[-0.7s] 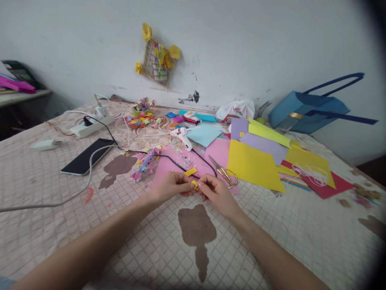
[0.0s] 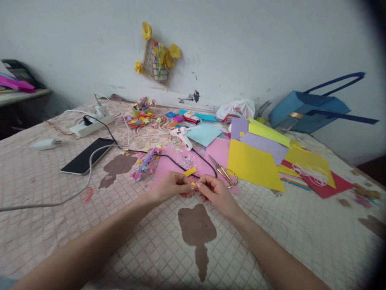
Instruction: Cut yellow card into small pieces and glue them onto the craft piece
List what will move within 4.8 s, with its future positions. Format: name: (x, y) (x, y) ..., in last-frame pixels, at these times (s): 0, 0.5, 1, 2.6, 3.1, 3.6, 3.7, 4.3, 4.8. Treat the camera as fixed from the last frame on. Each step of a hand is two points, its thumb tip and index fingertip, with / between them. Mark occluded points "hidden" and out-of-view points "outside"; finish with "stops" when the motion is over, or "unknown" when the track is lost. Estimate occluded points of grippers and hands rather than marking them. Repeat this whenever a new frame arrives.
small yellow card piece: (194, 185) (194, 185) (195, 186) (190, 180) (186, 175) (189, 176) stops
left hand: (198, 189)/(193, 192) (198, 188)/(192, 192) (198, 185)/(194, 190) (193, 177)/(188, 184) (189, 171)/(185, 177) (192, 175)/(186, 180) (192, 174)/(187, 180) (193, 180)/(189, 185) (193, 179)/(188, 184)

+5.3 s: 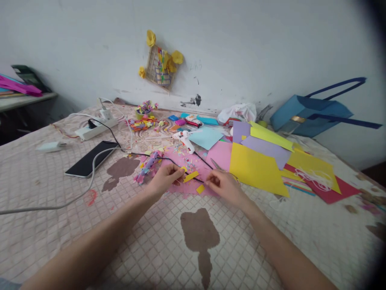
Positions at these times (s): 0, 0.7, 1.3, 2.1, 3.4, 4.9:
small yellow card piece: (185, 170) (182, 169) (188, 196) (188, 196) hidden hidden
left hand: (187, 170)/(183, 176) (183, 169)/(180, 174) (195, 189)/(193, 187) (197, 189)/(197, 185) (199, 191)/(196, 189) (197, 191)/(193, 192)
right hand: (209, 182)/(208, 183) (206, 186)/(206, 187) (204, 186)/(196, 185) (201, 182)/(203, 187) (198, 184)/(201, 190) (197, 187)/(199, 191)

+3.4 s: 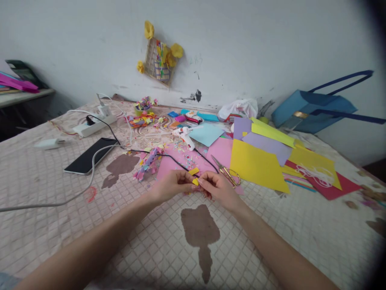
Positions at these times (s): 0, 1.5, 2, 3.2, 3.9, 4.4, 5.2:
left hand: (199, 188)/(196, 186) (197, 187)/(193, 189) (199, 190)/(194, 192) (197, 190)/(192, 193) (198, 188)/(192, 192) (197, 182)/(191, 187) (195, 179)/(194, 184)

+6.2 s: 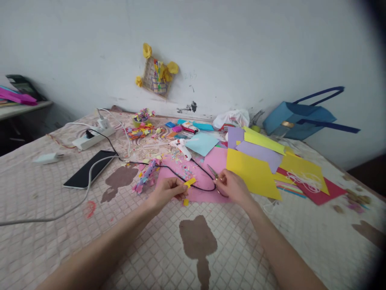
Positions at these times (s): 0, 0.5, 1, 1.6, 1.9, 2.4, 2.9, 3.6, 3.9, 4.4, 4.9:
small yellow card piece: (188, 185) (185, 179) (185, 181) (188, 193) stops
gold-handled scissors: (217, 178) (226, 173) (220, 173) (229, 178) stops
white hot glue gun: (182, 147) (182, 147) (182, 147) (182, 147) (179, 146) (183, 137) (183, 137) (184, 136) stops
left hand: (189, 187)/(185, 192) (186, 182)/(184, 186) (187, 183)/(185, 188) (182, 181)/(184, 183) (175, 162)/(177, 163) (177, 143)/(176, 142) (175, 144)/(176, 148) (172, 140)/(174, 142) (171, 137)/(171, 137) (168, 142)/(169, 143) (173, 146)/(171, 149)
right hand: (215, 180)/(221, 181) (226, 176)/(232, 180) (216, 178)/(219, 181) (197, 161)/(198, 156) (185, 154)/(187, 153) (187, 149)/(189, 150) (189, 148)/(190, 150) stops

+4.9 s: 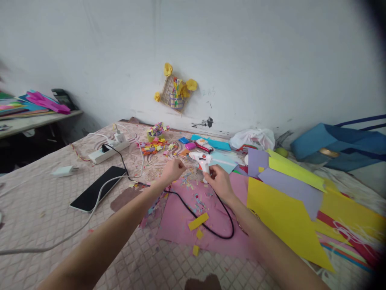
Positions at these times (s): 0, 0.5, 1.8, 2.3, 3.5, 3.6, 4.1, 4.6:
left hand: (185, 168)/(183, 172) (188, 163)/(189, 165) (193, 158)/(193, 157) (191, 159)/(192, 162) (187, 177)/(187, 178) (191, 180)/(193, 182) (208, 205)/(207, 196) (199, 224)/(195, 227)
right hand: (206, 173)/(207, 174) (206, 174)/(206, 175) (205, 174)/(207, 175) (205, 174)/(207, 176) (203, 182)/(201, 184) (200, 185)/(197, 187) (217, 201)/(214, 210) (220, 235)/(217, 239)

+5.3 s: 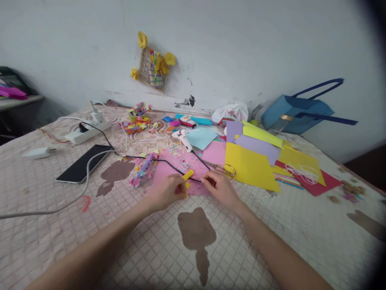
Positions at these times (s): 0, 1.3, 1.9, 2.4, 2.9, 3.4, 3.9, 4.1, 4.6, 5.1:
small yellow card piece: hidden (188, 179) (184, 171) stops
gold-handled scissors: (224, 170) (220, 167) (202, 182) (200, 185) (197, 188) stops
left hand: (186, 196)/(186, 195) (190, 179)/(186, 183) (185, 171)/(183, 175) stops
right hand: (202, 180)/(202, 184) (226, 170)/(229, 172) (199, 186)/(205, 195) unknown

